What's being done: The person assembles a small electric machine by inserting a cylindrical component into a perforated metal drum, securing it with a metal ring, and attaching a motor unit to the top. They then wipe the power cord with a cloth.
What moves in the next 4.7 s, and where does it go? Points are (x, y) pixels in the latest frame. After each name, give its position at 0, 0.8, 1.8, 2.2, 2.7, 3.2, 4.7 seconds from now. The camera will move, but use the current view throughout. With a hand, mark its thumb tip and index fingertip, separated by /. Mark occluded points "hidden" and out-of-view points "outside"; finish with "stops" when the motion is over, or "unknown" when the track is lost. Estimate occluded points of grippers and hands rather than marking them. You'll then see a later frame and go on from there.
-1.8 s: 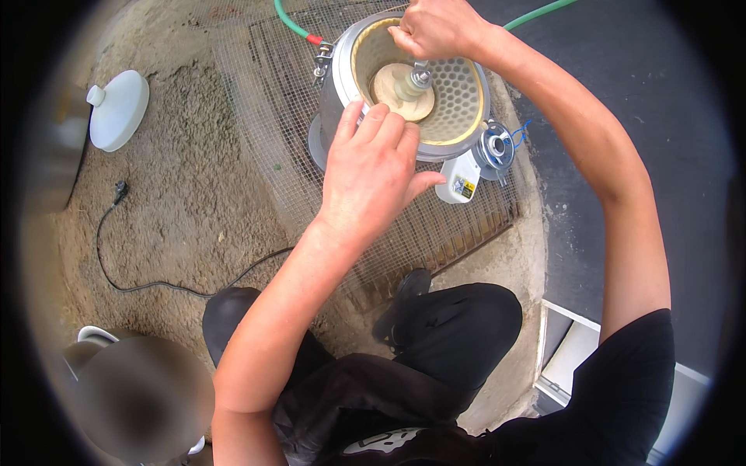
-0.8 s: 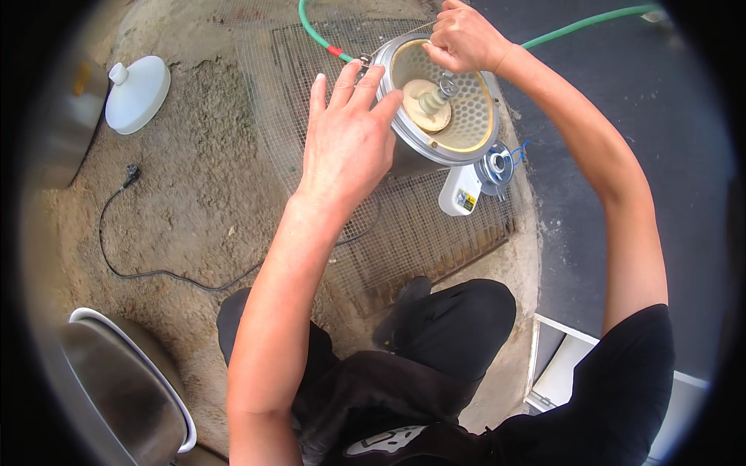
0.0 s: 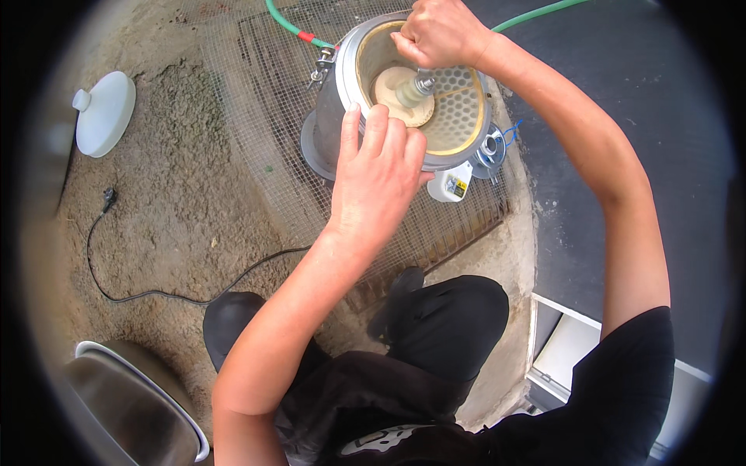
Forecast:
left hand: (420, 181)/(407, 138) (430, 174)/(405, 141) (470, 157)/(459, 154) (393, 151)/(395, 131) (417, 178)/(408, 132) (408, 174)/(388, 115) (431, 170)/(388, 126)
right hand: (409, 30)/(435, 34) (410, 27)/(438, 33) (404, 33)/(430, 38) (411, 21)/(437, 24) (410, 32)/(436, 34) (409, 40)/(437, 40) (429, 52)/(442, 39)

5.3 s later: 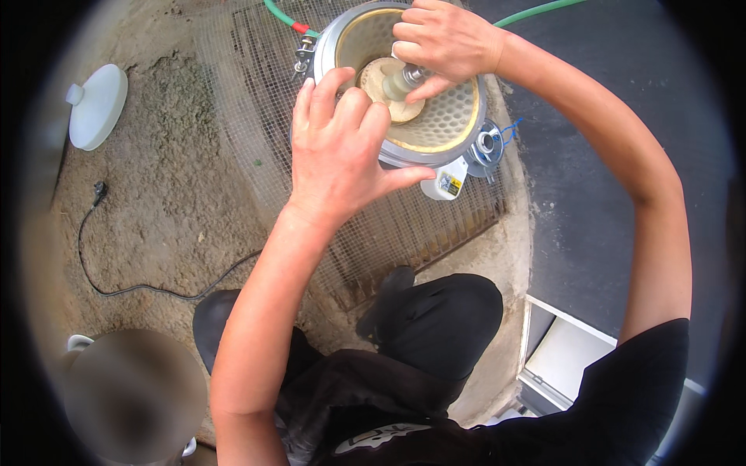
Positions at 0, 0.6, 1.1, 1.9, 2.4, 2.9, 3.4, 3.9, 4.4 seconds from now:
left hand: (427, 167)/(373, 122) (427, 164)/(384, 125) (437, 167)/(394, 128) (406, 168)/(400, 128) (406, 172)/(383, 120) (401, 172)/(366, 103) (406, 168)/(375, 103) (421, 167)/(392, 121) (446, 171)/(421, 153)
right hand: (426, 94)/(423, 48) (410, 81)/(438, 51) (401, 73)/(443, 55) (419, 101)/(442, 51) (417, 108)/(434, 56) (436, 100)/(444, 46) (424, 98)/(449, 49) (418, 98)/(444, 51) (422, 101)/(446, 55)

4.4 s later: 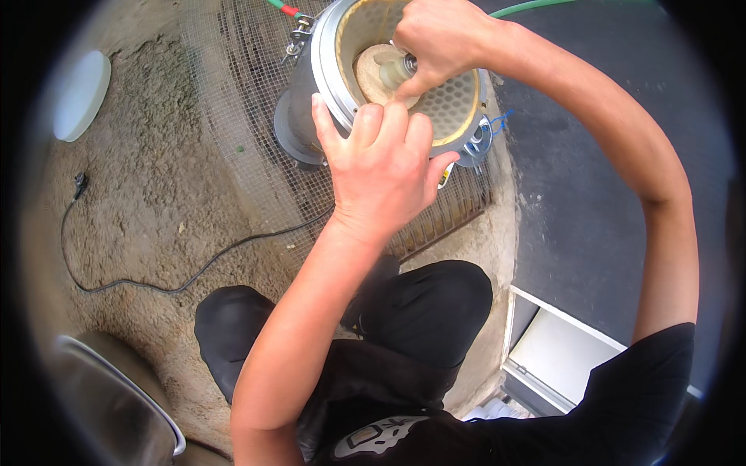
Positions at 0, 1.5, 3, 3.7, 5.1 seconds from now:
metal ring wrench: (410, 58) (280, 0) (371, 59) (381, 39) (369, 56)
left hand: (439, 160)/(413, 141) (231, 56)/(204, 25) (341, 85)/(323, 73) (370, 32)/(333, 16) (360, 67)/(317, 66)
right hand: (416, 87)/(444, 41) outside (434, 69)/(412, 83) (438, 68)/(458, 48) (423, 94)/(451, 60)

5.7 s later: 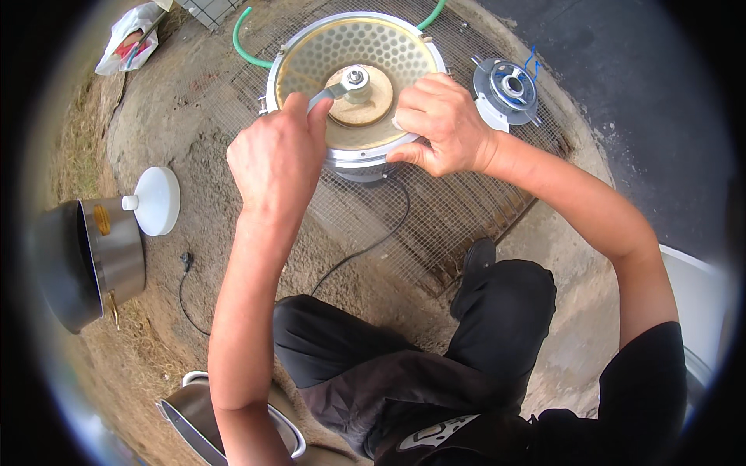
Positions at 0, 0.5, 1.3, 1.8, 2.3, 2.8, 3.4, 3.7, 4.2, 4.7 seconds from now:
metal ring wrench: (329, 94) (334, 97) (307, 92) (303, 86) (306, 77) (326, 91) (332, 91) (336, 97) (333, 92) (321, 83)
left hand: (324, 106)/(297, 123) (333, 111)/(309, 134) (315, 117)/(273, 52) (302, 109)/(278, 43) (304, 100)/(287, 64) (313, 104)/(278, 125) (320, 99)/(289, 129) (330, 112)/(298, 140) (318, 102)/(287, 136) (305, 82)/(260, 100)
right hand: (390, 163)/(416, 129) (372, 169)/(404, 135) (371, 147)/(409, 144) (380, 144)/(407, 146) (383, 142)/(404, 144) (384, 135)/(407, 137) (389, 136)/(413, 137) stops

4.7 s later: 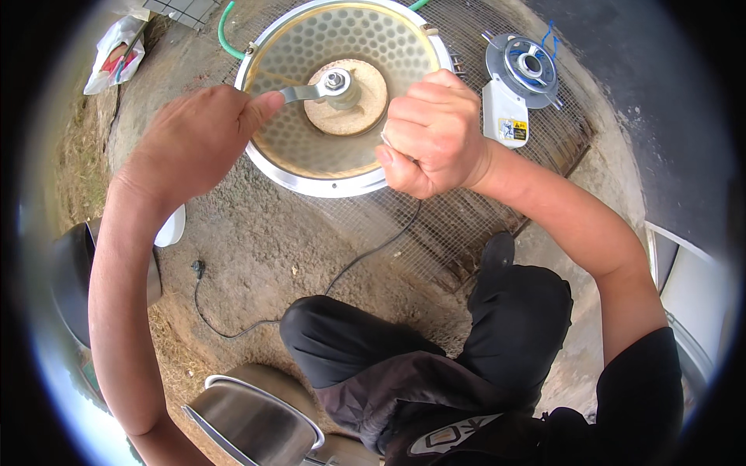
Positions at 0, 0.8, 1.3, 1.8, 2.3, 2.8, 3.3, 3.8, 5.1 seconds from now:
metal ring wrench: (296, 93) (286, 94) (287, 89) (284, 79) (287, 71) (289, 77) (289, 89) (306, 100) (302, 103)
left hand: (273, 98)/(230, 123) (286, 137)/(262, 30) (288, 121)/(266, 35) (282, 104)/(256, 41) (283, 89)/(255, 42) (278, 93)/(234, 78) (284, 100)/(239, 147) (300, 113)/(253, 160) (306, 143)/(257, 132)

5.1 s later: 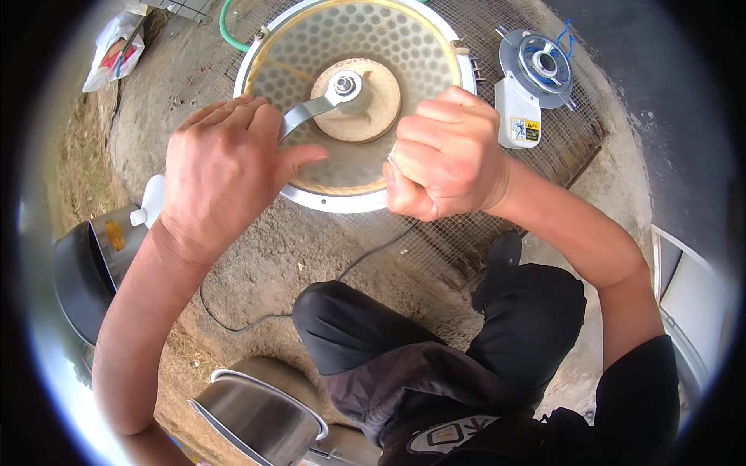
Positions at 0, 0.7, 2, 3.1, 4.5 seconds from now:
metal machine lid with handwheel and white spout: (530, 84) (530, 84) (523, 76) (624, 24) (416, 66)
left hand: (313, 152)/(259, 142) (165, 51)/(153, 109) (258, 188)/(262, 171) (217, 195)/(228, 171) (286, 175)/(292, 156)
right hand: (405, 165)/(431, 170) (393, 142)/(426, 147) (551, 72)/(552, 80) unknown

